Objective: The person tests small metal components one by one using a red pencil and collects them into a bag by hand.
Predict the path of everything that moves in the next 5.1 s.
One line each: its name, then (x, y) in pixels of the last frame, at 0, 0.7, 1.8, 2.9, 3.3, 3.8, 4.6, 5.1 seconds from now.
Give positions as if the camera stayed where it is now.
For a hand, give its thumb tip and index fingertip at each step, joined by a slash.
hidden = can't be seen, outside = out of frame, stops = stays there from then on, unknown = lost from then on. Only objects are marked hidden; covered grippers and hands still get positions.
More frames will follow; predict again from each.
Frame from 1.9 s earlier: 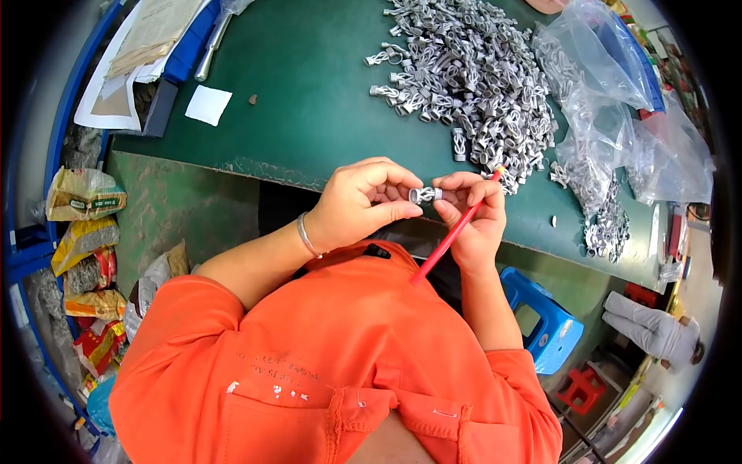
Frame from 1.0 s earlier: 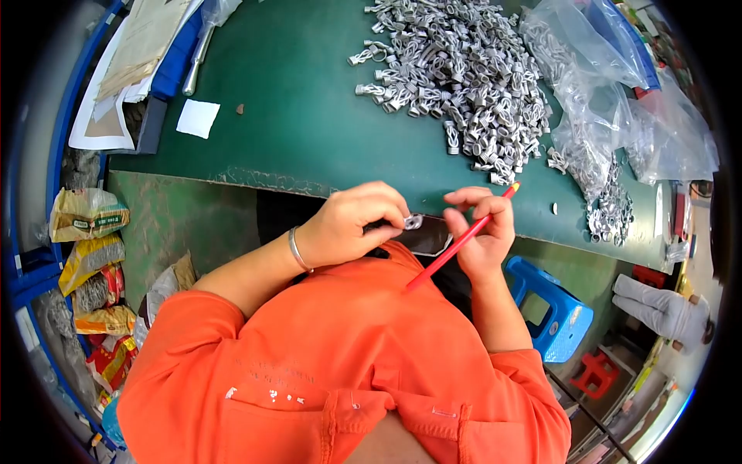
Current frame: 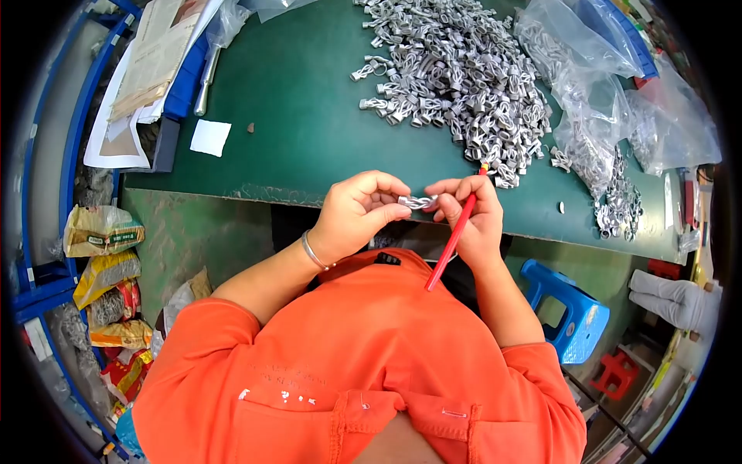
red pencil: (457, 230) (486, 233) (500, 149) (484, 118) (526, 89) (449, 83) (503, 30) (534, 72)
pile of small metal components: (460, 74) (460, 74) (454, 69) (437, 81) (428, 85) (415, 82) (422, 83) (422, 85)
left hand: (403, 208)/(405, 193) (410, 228)/(408, 222) (465, 20)/(467, 10) (434, 137)/(453, 49) (431, 107)/(410, 20) (427, 117)/(402, 14) stops
right hand: (437, 203)/(459, 200) (474, 207)/(491, 212) (487, 138)/(504, 112) (465, 95)/(478, 67) (510, 69)/(517, 55) (423, 68)/(424, 36) (467, 14)/(460, 14) (521, 47)/(528, 47)

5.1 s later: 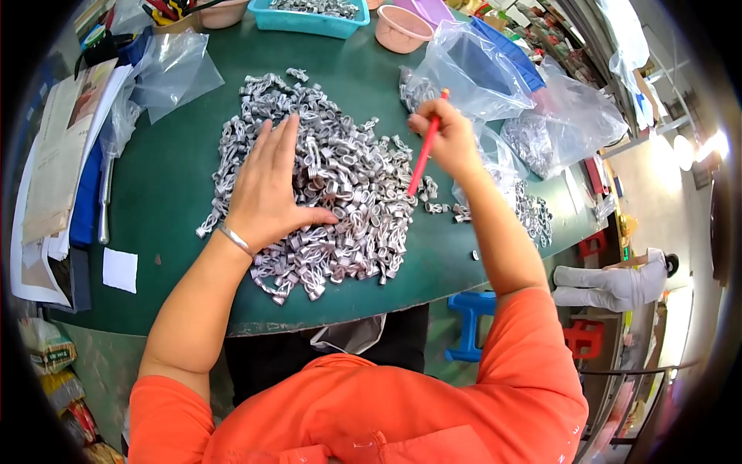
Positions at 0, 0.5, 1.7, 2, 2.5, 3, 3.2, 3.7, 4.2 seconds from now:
red pencil: (428, 143) (525, 213) (494, 232) (492, 249) (499, 258) (458, 242) (420, 184) (349, 179) (534, 169)
pile of small metal components: (319, 186) (328, 194) stops
clear plastic bag of metal parts: (496, 168) (495, 195) (487, 171) (488, 181) stops
left hand: (328, 218)/(294, 114) (316, 209)/(300, 117) (325, 210)/(306, 129) (314, 208)/(306, 128) (320, 210)/(308, 130) (323, 213)/(309, 128) (325, 216)/(306, 127) (327, 224)/(311, 129) (314, 213)/(314, 134)
right hand: (413, 120)/(420, 118) (504, 184)/(524, 187) (482, 206)/(496, 210) (494, 222)/(500, 224) (503, 225)/(506, 232) (456, 218)/(466, 214) (423, 178)/(434, 174) (353, 156)/(365, 150) (534, 162)/(537, 163)

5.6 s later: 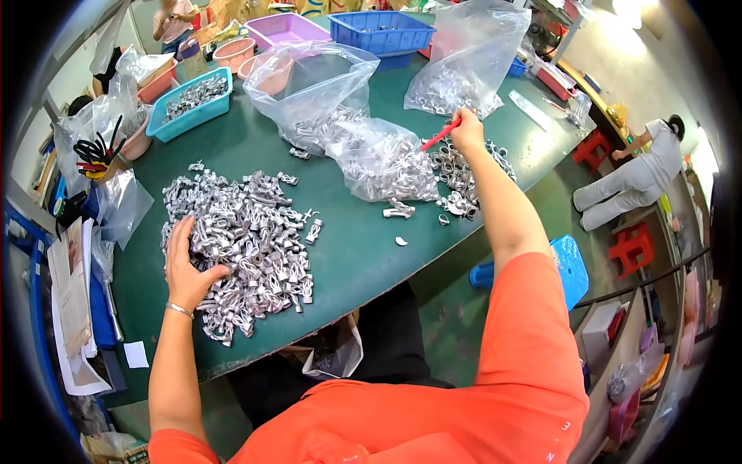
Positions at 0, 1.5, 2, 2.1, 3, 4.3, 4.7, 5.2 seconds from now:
red pencil: (444, 131) (422, 129) (441, 110) (411, 95) (464, 146) (452, 90) (460, 20) (454, 84)
clear plastic bag of metal parts: (383, 161) (383, 161) (383, 161) (383, 161) (383, 161) (415, 130) (424, 96) (392, 133)
small metal component: hidden hidden (425, 119) (389, 109) hidden hidden hidden hidden
right hand: (450, 124)/(453, 121) (416, 134)/(420, 129) (433, 110)/(444, 108) (392, 96)/(410, 91) (467, 140)/(470, 134) (448, 71)/(455, 70) (449, 6)/(450, 3) (442, 75)/(450, 74)

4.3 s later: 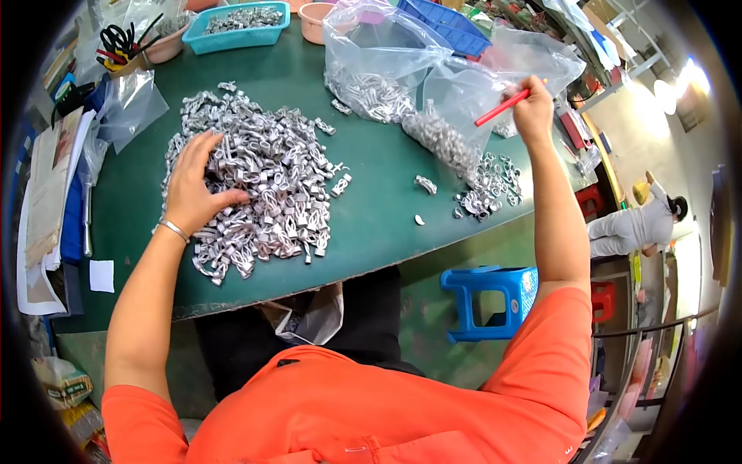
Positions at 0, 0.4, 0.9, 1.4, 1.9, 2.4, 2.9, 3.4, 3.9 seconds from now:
red pencil: (508, 104) (542, 53) (509, 100) (477, 201) (388, 236) (365, 225) (367, 222) (368, 229) (302, 262)
clear plastic bag of metal parts: (458, 125) (480, 99) (430, 120) (436, 130) stops
white collection sack: (306, 316) (306, 316) (306, 316) (306, 316) (306, 316) (306, 316) (294, 309) (287, 301) (287, 308)
left hand: (240, 196)/(218, 137) (237, 196)/(219, 135) (237, 195)/(221, 135) (235, 194)/(221, 140) (232, 183)/(219, 145) (248, 249)/(237, 207) (283, 339)/(276, 333) (243, 337)/(242, 333) (293, 355)/(294, 351)
right hand: (510, 88)/(516, 89) (538, 38)/(539, 36) (502, 88)/(508, 90) (475, 166)/(492, 167) (361, 210)/(358, 203) (356, 197)/(352, 199) (355, 196)/(352, 200) (356, 200)/(355, 203) (279, 253)/(289, 239)

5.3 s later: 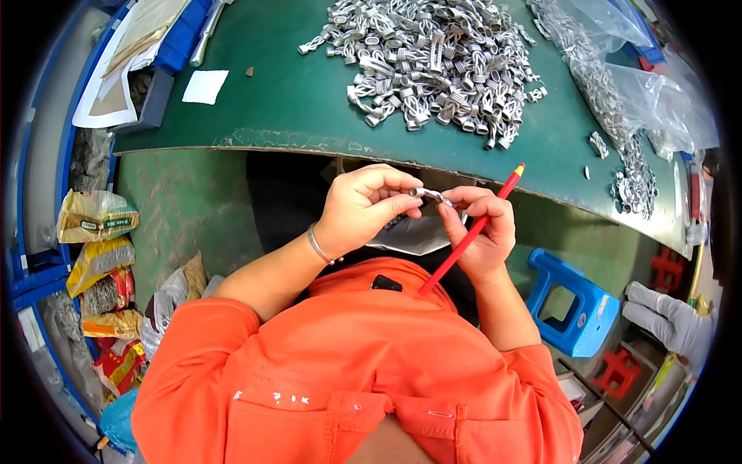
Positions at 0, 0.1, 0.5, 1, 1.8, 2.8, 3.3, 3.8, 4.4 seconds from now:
red pencil: (472, 231) (473, 229) (533, 120) (528, 145) (522, 171) (486, 210) (493, 222) (511, 174) (497, 210)
small metal component: (431, 195) (431, 193) (496, 120) hidden hidden hidden hidden hidden hidden
small metal component: hidden hidden hidden hidden (510, 137) (445, 178) (445, 187) hidden hidden
small metal component: hidden hidden hidden hidden hidden (492, 131) (492, 131) (495, 134) (451, 168)
left hand: (411, 202)/(417, 186) (410, 199)/(416, 184) (376, 98)/(373, 77) (364, 93)/(356, 70) (392, 129)/(395, 120) (426, 182)/(432, 159) (413, 193)/(421, 173) (406, 190)/(412, 171) (429, 177)/(438, 151)
right hand: (440, 206)/(468, 209) (439, 205)/(468, 208) (492, 90)/(523, 88) unknown

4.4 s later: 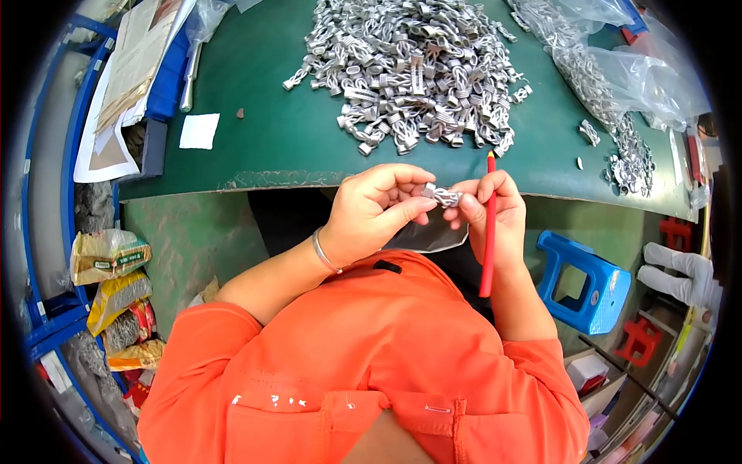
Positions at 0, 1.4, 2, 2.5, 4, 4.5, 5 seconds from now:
red pencil: (489, 224) (471, 197) (464, 220) (476, 235) (464, 214) (461, 223) (442, 166)
small metal component: hidden (426, 182) (426, 198) (425, 206) hidden hidden hidden
left hand: (423, 203)/(429, 176) (412, 201)/(409, 171) (412, 205)/(418, 181) (410, 215)/(412, 196) (403, 208)/(403, 186) (403, 217)/(403, 193) (387, 215)/(390, 197)
right hand: (465, 194)/(482, 196) (444, 169)/(473, 170) (438, 206)/(465, 203) (432, 221)/(472, 222) (433, 202)/(463, 196) (431, 205)/(461, 206) (422, 144)/(436, 142)

